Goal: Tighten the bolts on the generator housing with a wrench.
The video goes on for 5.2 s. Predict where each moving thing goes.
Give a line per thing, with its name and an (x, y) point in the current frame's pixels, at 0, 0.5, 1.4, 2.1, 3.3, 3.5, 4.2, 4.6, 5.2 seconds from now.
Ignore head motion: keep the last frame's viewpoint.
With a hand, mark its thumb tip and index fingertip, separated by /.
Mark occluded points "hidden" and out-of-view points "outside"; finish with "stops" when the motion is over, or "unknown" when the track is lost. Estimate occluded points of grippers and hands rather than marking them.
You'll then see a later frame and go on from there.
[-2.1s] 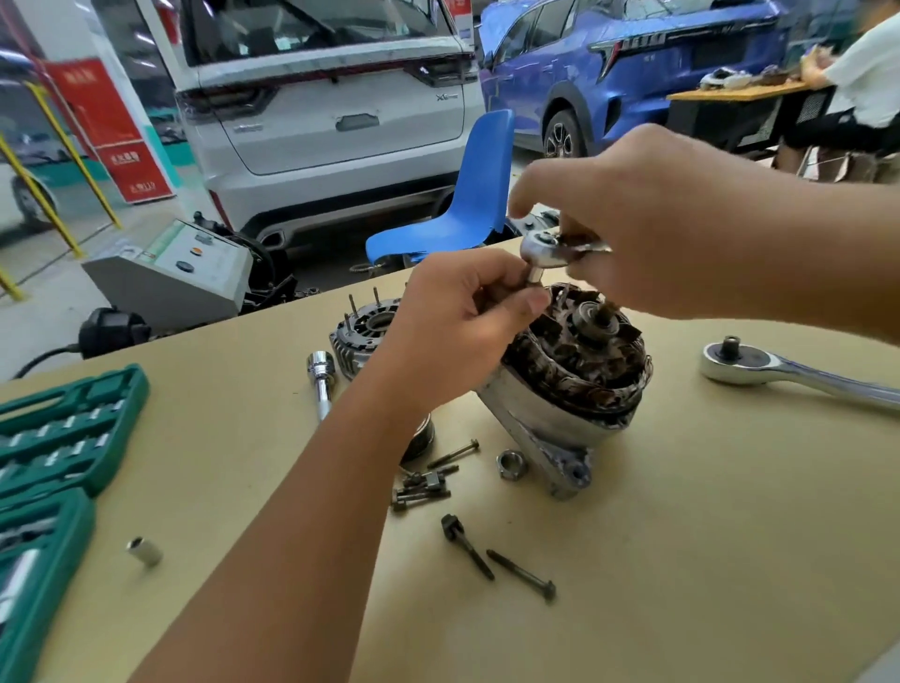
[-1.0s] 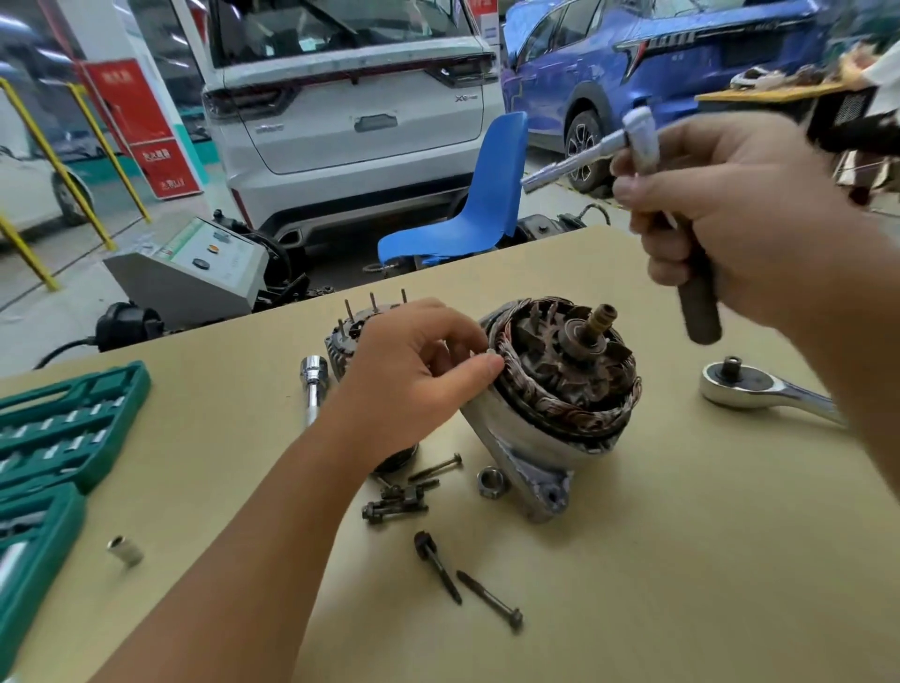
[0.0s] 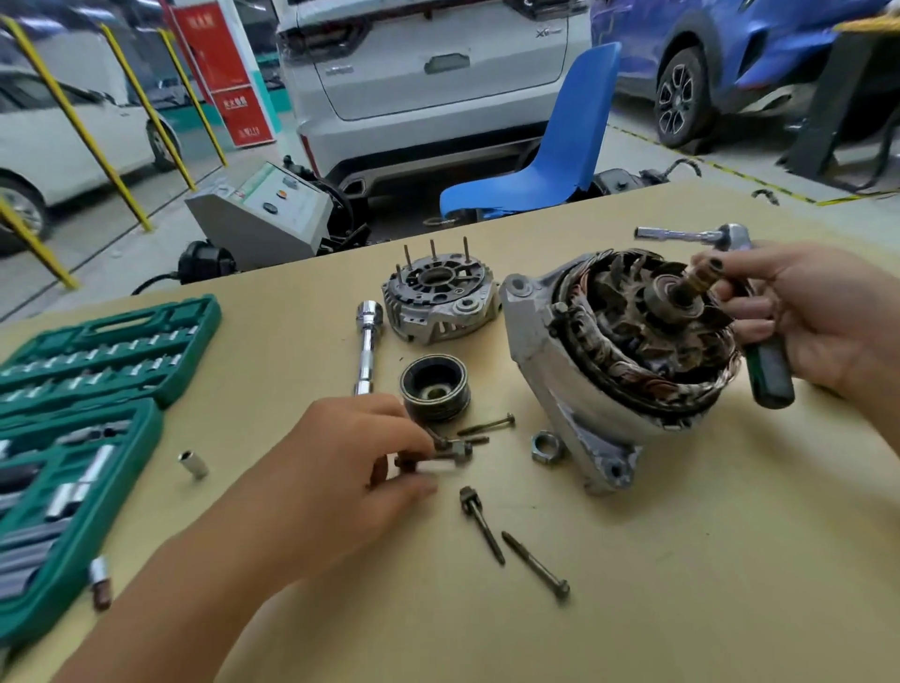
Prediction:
small ratchet wrench with socket extension: (745, 296) (747, 332) (755, 364) (769, 350) (757, 342) (757, 343) (763, 344) (761, 350) (824, 281)
generator housing with rotor and copper windings: (623, 359) (625, 359) (643, 359) (651, 341) (682, 332) (681, 334) (684, 338) (677, 340) (690, 348)
long hex-head bolt: (418, 459) (381, 446) (585, 405) (570, 322) (622, 386) (631, 397) (637, 401) (638, 403) (637, 392)
left hand: (430, 485)/(433, 464) (412, 461)/(416, 454) (568, 407)/(577, 388) (557, 315)/(558, 308) (636, 407)/(633, 380) (620, 405)/(610, 381) (632, 413)/(624, 410) (645, 413)/(615, 421) (630, 399)/(614, 404)
right hand: (701, 263)/(698, 256) (702, 289)/(710, 281) (677, 295)/(682, 311) (703, 252)/(697, 292) (705, 252)/(709, 284) (705, 251)/(706, 283) (704, 253)/(706, 284) (698, 256)/(700, 285) (807, 176)/(793, 226)

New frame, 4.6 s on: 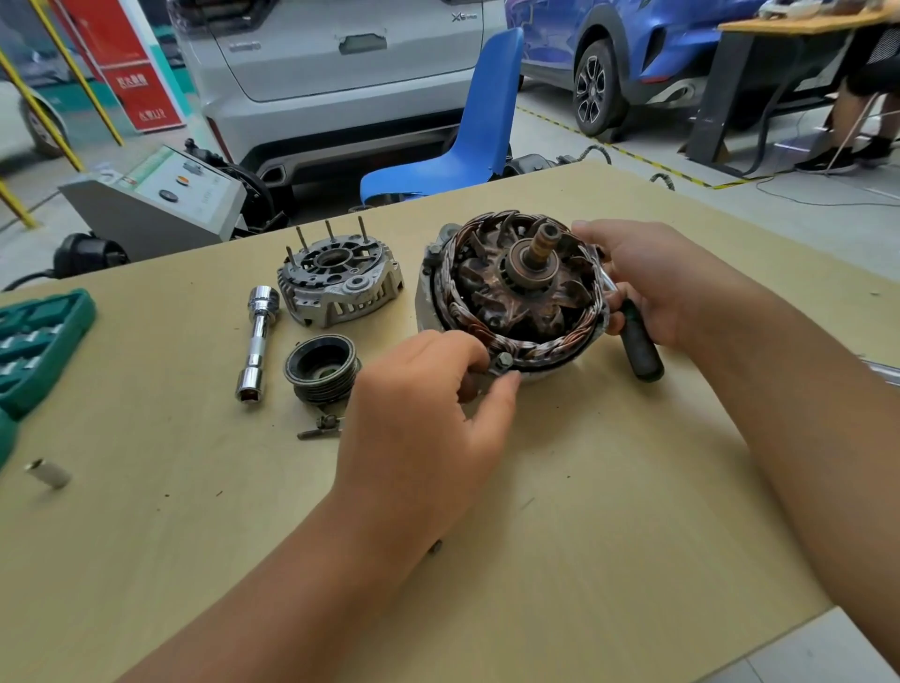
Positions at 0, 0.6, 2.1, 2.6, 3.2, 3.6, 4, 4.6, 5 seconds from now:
small ratchet wrench with socket extension: (623, 310) (662, 242) (583, 268) (581, 268) (585, 282) (590, 292) (578, 286) (582, 301) (565, 333)
generator housing with rotor and copper windings: (515, 296) (481, 291) stops
left hand: (510, 371)/(481, 380) (497, 360)/(482, 365) (510, 362)/(482, 362) (506, 361)/(489, 354) (508, 363)/(491, 356) (509, 365)/(497, 354) (524, 318)/(515, 313) (510, 328)/(505, 332) (521, 312)/(502, 341)
right hand: (567, 226)/(571, 253) (642, 147)/(635, 193) (534, 261)/(616, 322) (538, 278)/(623, 331) (560, 322)/(598, 333) (566, 324)/(595, 326) (537, 330)/(582, 331) (547, 332)/(579, 319) (572, 363)/(582, 352)

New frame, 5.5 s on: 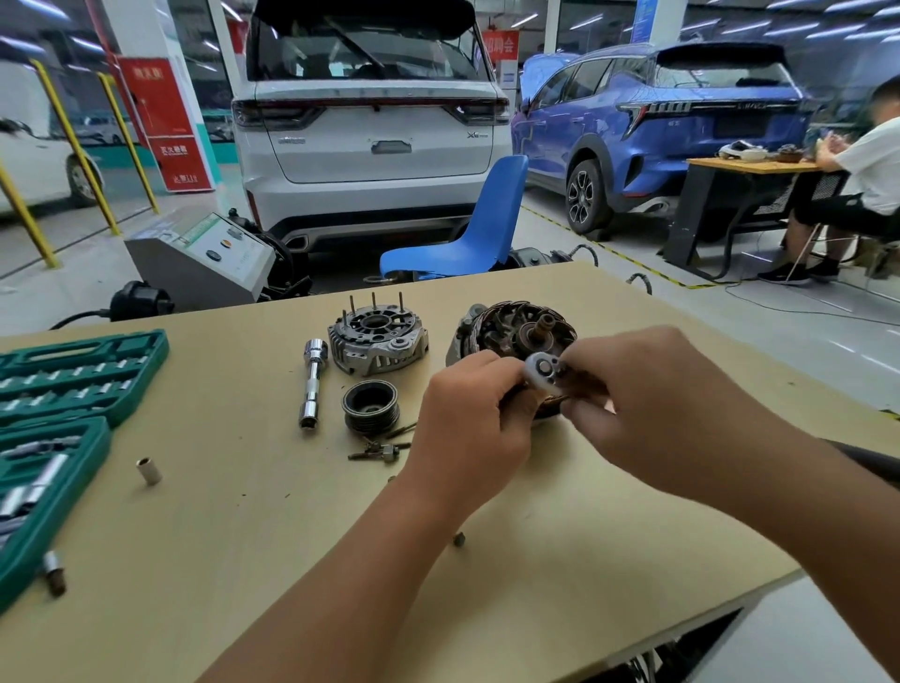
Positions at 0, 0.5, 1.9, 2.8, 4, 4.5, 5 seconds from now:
small ratchet wrench with socket extension: (553, 373) (560, 364) (554, 377) (567, 343) (558, 402) (543, 370) (542, 362)
left hand: (528, 387)/(528, 395) (525, 377)/(520, 392) (524, 378)/(521, 385) (529, 367)/(521, 389) (521, 373)/(509, 401) (518, 376)/(512, 394) (517, 383)/(519, 392)
right hand: (562, 398)/(573, 394) (574, 370)/(572, 374) (584, 402)/(570, 393) (598, 356)/(571, 337) (551, 416)/(562, 413) (561, 399)/(557, 390) (564, 385)/(561, 375)

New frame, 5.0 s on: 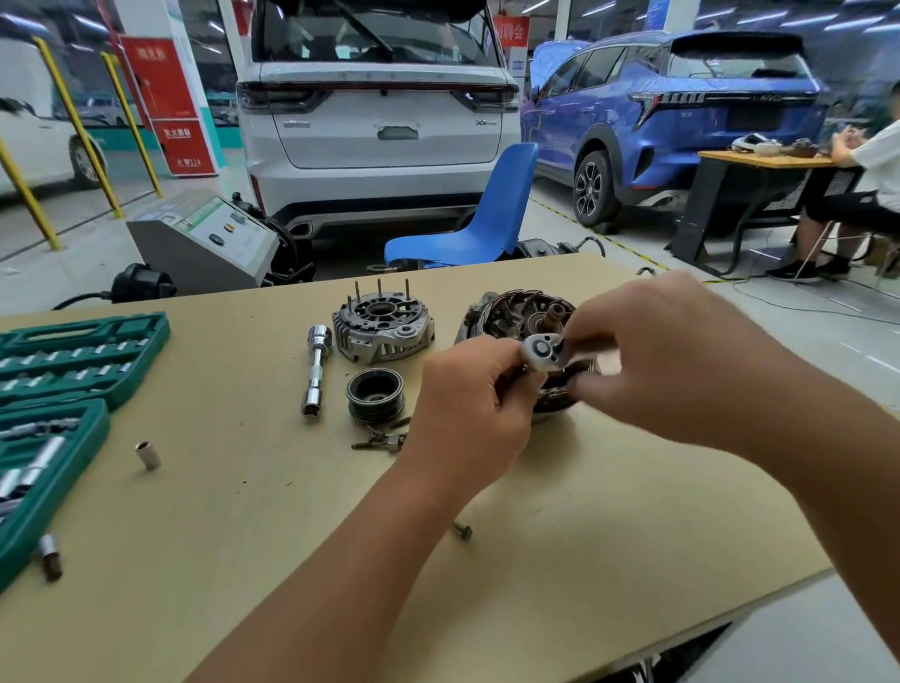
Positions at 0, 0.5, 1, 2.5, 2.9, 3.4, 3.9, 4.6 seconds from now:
small ratchet wrench with socket extension: (557, 352) (575, 339) (559, 363) (539, 367) (561, 369) (559, 412) (534, 370) (651, 400)
left hand: (529, 374)/(531, 383) (530, 361)/(525, 377) (531, 365)/(524, 384) (529, 373)/(526, 378) (529, 368)/(526, 369) (525, 372)/(527, 371) (532, 380)/(528, 363) (510, 401)/(495, 390)
right hand: (580, 377)/(577, 366) (589, 361)/(574, 346) (581, 381)/(565, 368) (566, 401)/(567, 387) (581, 383)/(562, 367) (557, 421)/(568, 407) (550, 386)/(553, 388) (629, 372)/(616, 340)

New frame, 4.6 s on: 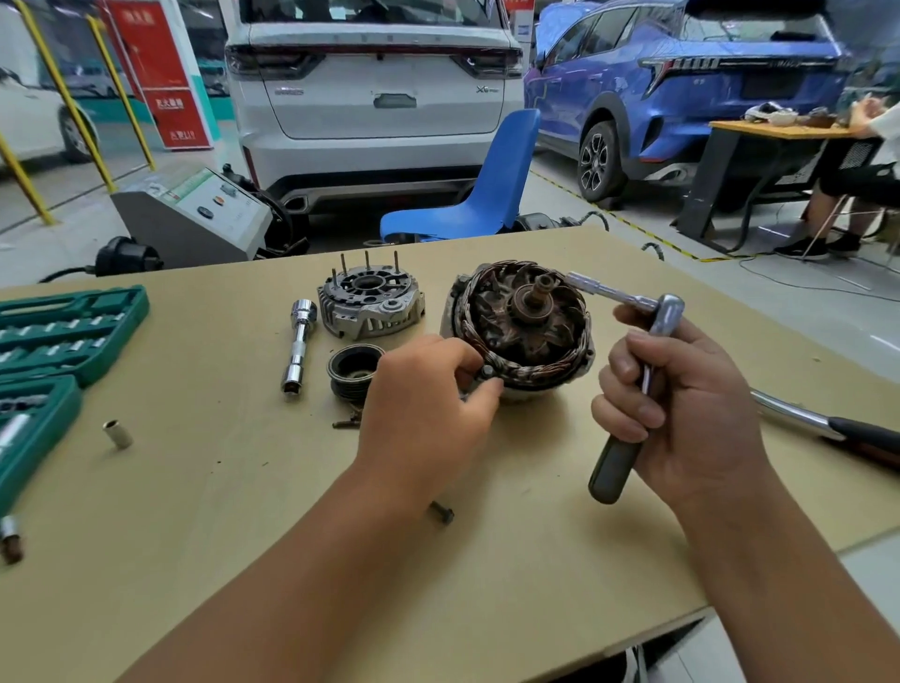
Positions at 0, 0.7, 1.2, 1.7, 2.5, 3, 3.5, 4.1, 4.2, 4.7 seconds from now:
small ratchet wrench with socket extension: (648, 377) (624, 392) (624, 394) (612, 389) (549, 322) (532, 320) (524, 327) (537, 315) (548, 373) (535, 324)
left hand: (498, 378)/(482, 366) (495, 378)/(484, 370) (498, 375)/(483, 371) (493, 374)/(481, 372) (497, 372)/(489, 363) (500, 370)/(488, 368) (498, 371)/(485, 375) (501, 343)/(495, 353) (496, 342)/(490, 361) (503, 346)/(496, 357)
right hand: (625, 347)/(612, 313) (600, 369)/(581, 334) (601, 371)/(584, 334) (609, 330)/(593, 352) (533, 335)/(537, 356) (510, 334)/(546, 360) (485, 336)/(532, 363) (553, 325)/(545, 324) (538, 395)/(557, 380) (556, 341)/(556, 333)

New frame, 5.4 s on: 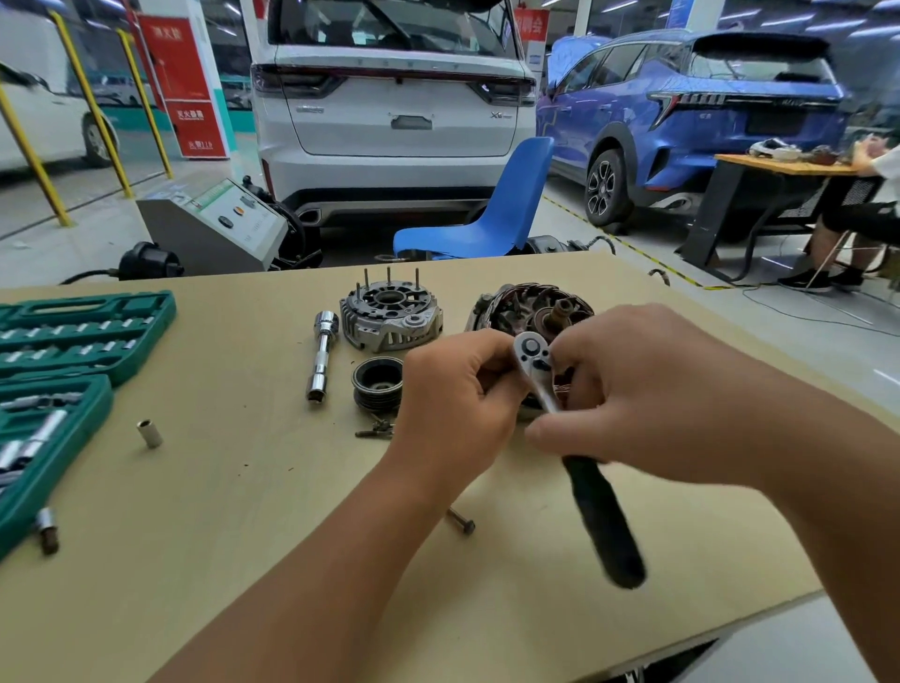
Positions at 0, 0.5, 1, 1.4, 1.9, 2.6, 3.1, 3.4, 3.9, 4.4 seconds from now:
small ratchet wrench with socket extension: (555, 411) (559, 361) (569, 346) (557, 394) (556, 351) (557, 387) (559, 417) (563, 393) (653, 366) (638, 379)
left hand: (526, 368)/(533, 365) (534, 357)/(535, 374) (531, 362)/(530, 364) (529, 358)/(520, 382) (532, 367)/(525, 378) (527, 359)/(525, 378) (520, 360)/(519, 384) (543, 379)/(528, 373) (508, 389)/(494, 386) (502, 383)/(495, 386)
right hand: (545, 417)/(574, 407) (566, 388)/(577, 376) (589, 360)/(578, 340) (545, 413)/(570, 404) (572, 363)/(567, 346) (564, 401)/(562, 389) (556, 431)/(560, 410) (535, 407)/(541, 401) (629, 332)/(643, 308) (614, 350)/(615, 308)

